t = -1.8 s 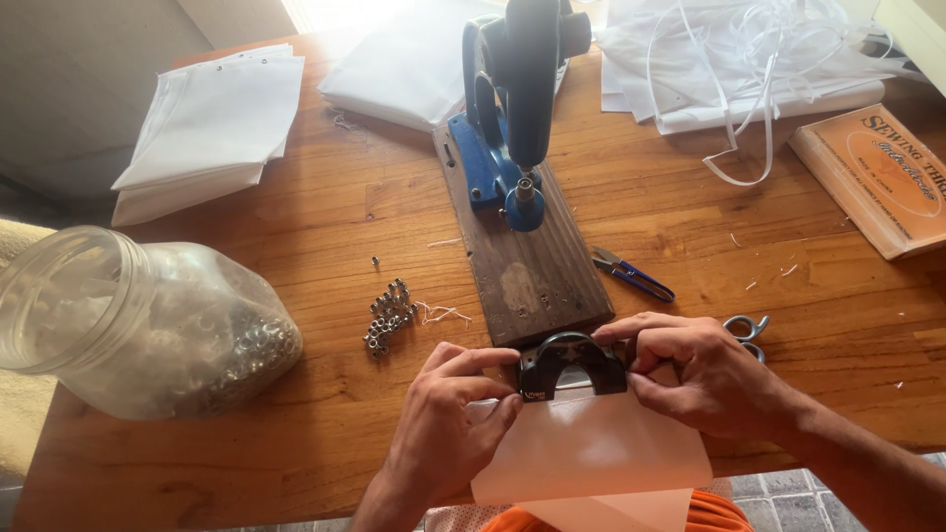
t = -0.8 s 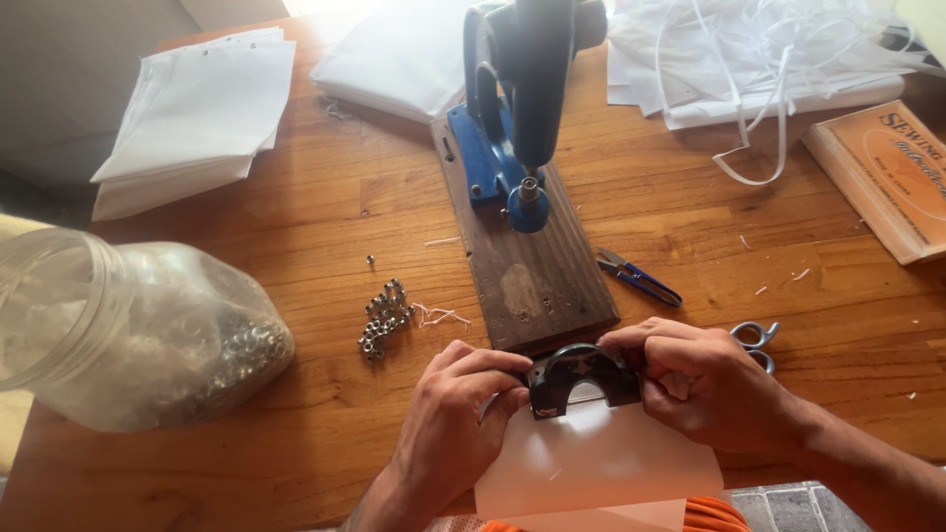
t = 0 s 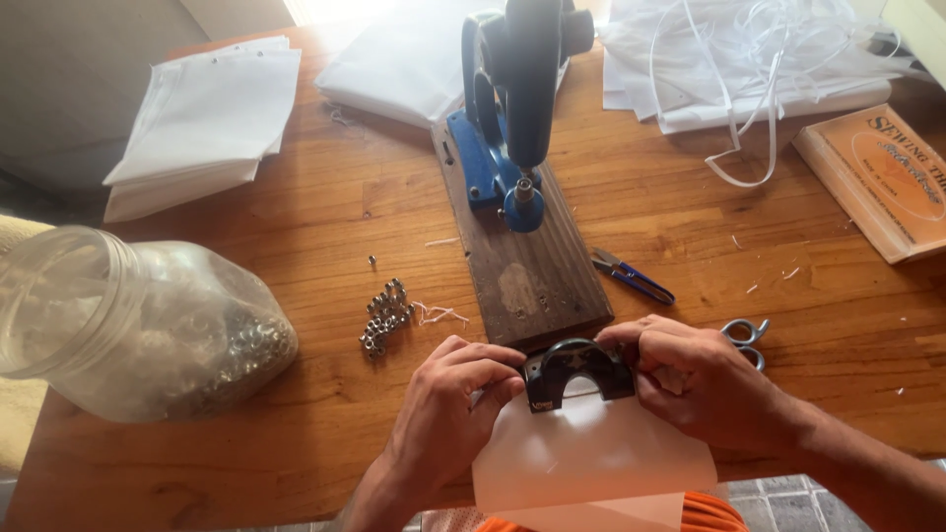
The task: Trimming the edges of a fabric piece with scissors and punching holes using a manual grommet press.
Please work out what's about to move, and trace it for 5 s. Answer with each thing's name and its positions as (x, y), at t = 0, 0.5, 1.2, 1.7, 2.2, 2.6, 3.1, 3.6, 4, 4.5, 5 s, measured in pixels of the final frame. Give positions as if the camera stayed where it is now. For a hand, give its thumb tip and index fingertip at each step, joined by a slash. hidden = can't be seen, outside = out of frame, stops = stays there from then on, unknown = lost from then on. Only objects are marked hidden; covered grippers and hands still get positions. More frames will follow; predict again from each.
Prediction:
white fabric pouch: (593, 448) (602, 450) (599, 443) (581, 449) (608, 472) outside (761, 528) (869, 509) (684, 480) (609, 494) (624, 458)
left hand: (523, 381)/(518, 389) (553, 377)/(575, 358) (519, 384)/(558, 345) (530, 429)/(509, 390) (533, 470)/(520, 477) outside outside outside (565, 475)/(572, 449) (545, 457)/(550, 460) (560, 435)/(553, 431)
right hand: (644, 379)/(628, 373) (640, 376)/(611, 341) (652, 380)/(596, 331) (604, 402)/(608, 365) (652, 411)/(654, 365) outside unknown

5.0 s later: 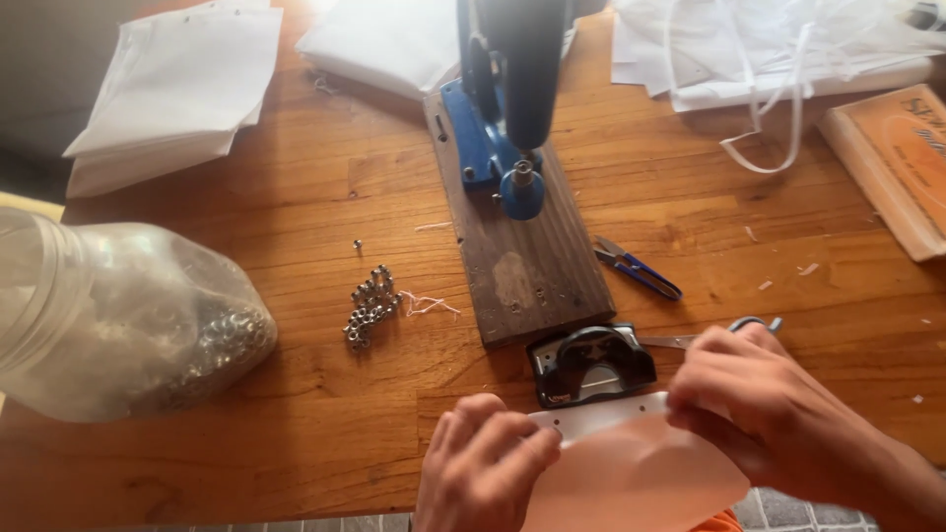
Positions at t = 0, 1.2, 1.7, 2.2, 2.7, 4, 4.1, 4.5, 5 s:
black two-hole punch: (591, 364) (591, 364) (591, 364) (591, 364) (600, 387) stops
left hand: (561, 442)/(553, 436) (549, 418)/(543, 415) (545, 409)/(542, 409) (562, 429)/(552, 442) (540, 440)/(546, 434) (546, 425)/(543, 432) (544, 423)/(542, 434) (542, 410)/(540, 417) (535, 403)/(531, 410)
right hand: (672, 417)/(685, 417) (679, 388)/(675, 391) (665, 393)/(665, 384) (643, 408)/(647, 318) (631, 410)/(642, 394) (658, 417)/(637, 376) (663, 412)/(636, 372) (664, 396)/(640, 349) (659, 381)/(634, 366)

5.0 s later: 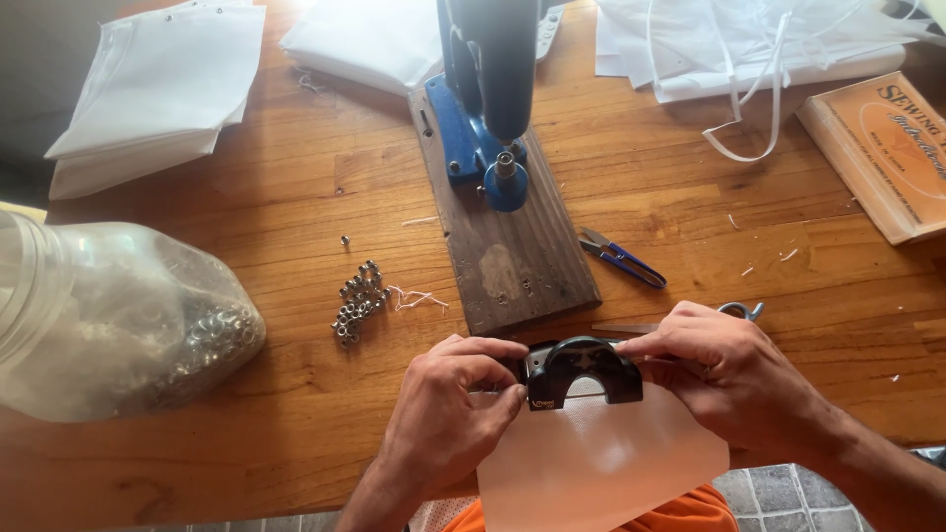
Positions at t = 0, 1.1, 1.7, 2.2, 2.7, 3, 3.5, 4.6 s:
white fabric pouch: (600, 458) (591, 445) (582, 454) (573, 453) (579, 438) (601, 446) stops
left hand: (520, 390)/(516, 397) (454, 363)/(476, 345) (493, 380)/(512, 353) (519, 416)/(501, 391) (500, 392)/(501, 373) (520, 381)/(514, 382) (522, 371)/(521, 392) (509, 386)/(556, 350)
right hand: (641, 365)/(616, 351) (707, 374)/(668, 342) (624, 413)/(616, 346) (635, 424)/(635, 356) (637, 432)/(630, 359) (647, 403)/(635, 366) (636, 370)/(643, 380) (660, 357)/(587, 345)

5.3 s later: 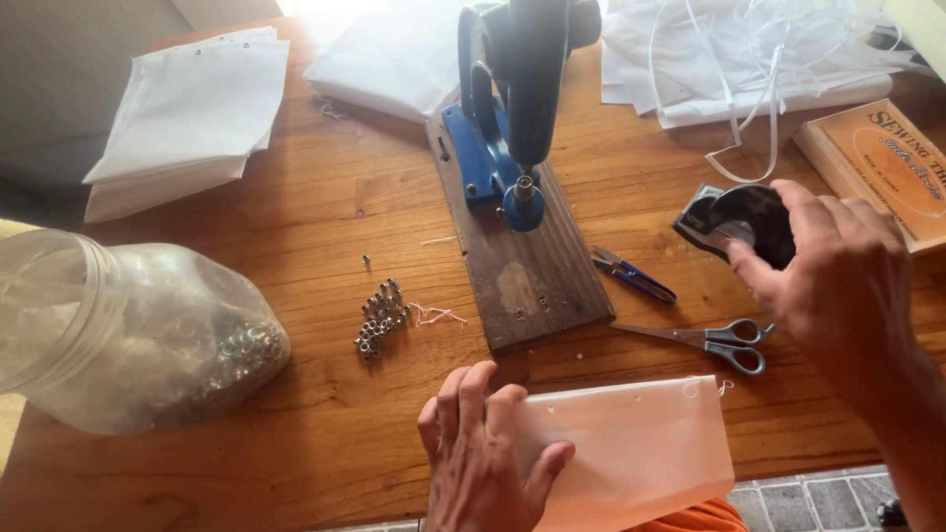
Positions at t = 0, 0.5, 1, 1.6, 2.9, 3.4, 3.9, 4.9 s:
white fabric pouch: (621, 451) (607, 460) (578, 451) (555, 446) (567, 438) (574, 427) (580, 420) (565, 412)
left hand: (571, 449)/(520, 395) (548, 438)/(529, 388) (511, 416)/(498, 387) (479, 425)/(474, 398) (486, 424)/(493, 418) (487, 420)/(496, 430) (489, 414)/(499, 426) (478, 408)/(486, 421)
right hand: (735, 241)/(779, 187) (671, 409)/(666, 403) (784, 255)/(781, 245) (673, 366)/(671, 372) (565, 199)/(567, 187) (533, 192)/(523, 172) (531, 196)/(532, 188) (438, 313)/(458, 325)

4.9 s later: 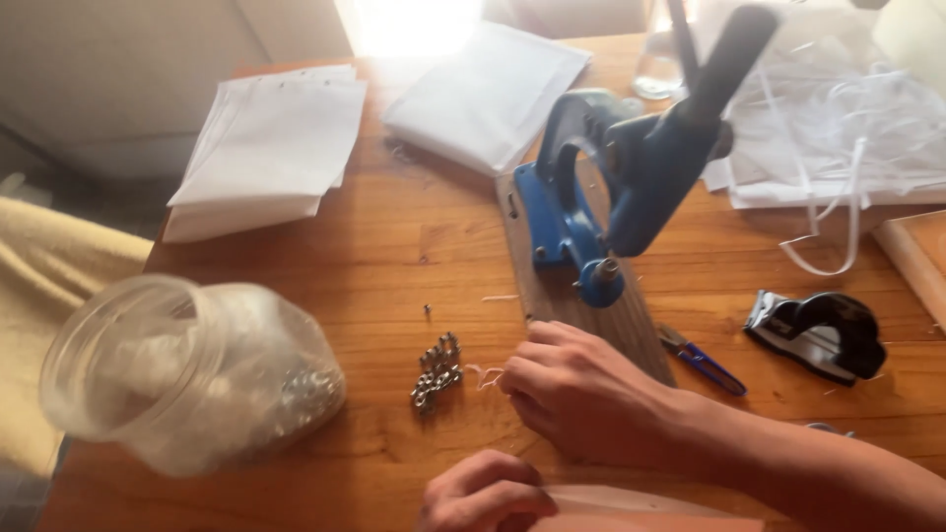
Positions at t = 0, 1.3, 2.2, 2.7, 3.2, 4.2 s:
white fabric pouch: (636, 511) (640, 415) (643, 413) (640, 405) (634, 391) (609, 389)
left hand: (548, 497)/(554, 511) (553, 362)/(562, 365) (558, 356)/(567, 365) (581, 380)/(560, 384) (601, 295)/(592, 257) (601, 267)/(622, 255)
right hand: (509, 384)/(530, 401) (613, 290)/(612, 269) (649, 374)/(660, 384) (670, 347)/(665, 355) (630, 275)/(646, 305) (613, 264)/(597, 250)

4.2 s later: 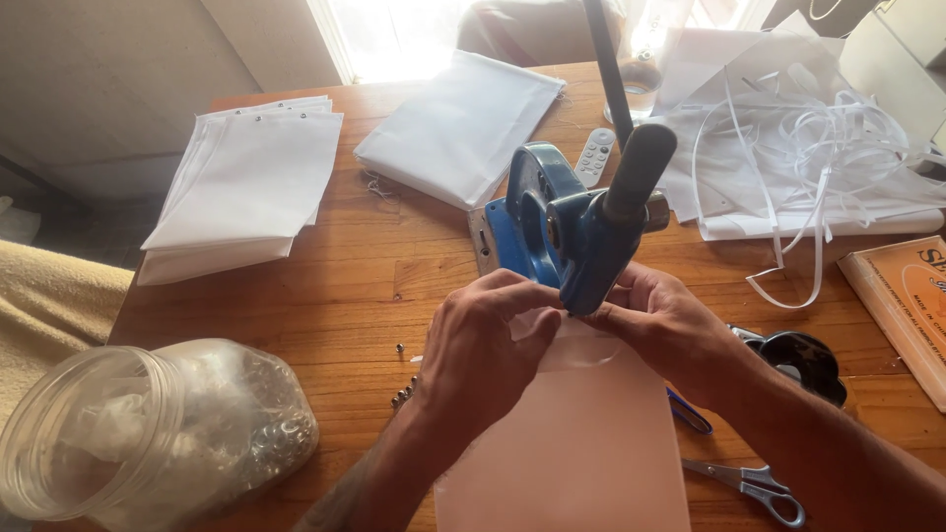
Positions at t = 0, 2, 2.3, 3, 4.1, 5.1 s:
white fabric pouch: (565, 436) (564, 424) (564, 429) (572, 427) (549, 484) (565, 482)
lever of the blue grommet press: (608, 68) hidden (748, 273) outside (592, 10) (592, 10)
left hand: (554, 314)/(574, 302) (563, 328)/(552, 333) (567, 322)/(559, 318) (568, 316)/(562, 320) (425, 363)/(431, 358) (547, 315)/(546, 312)

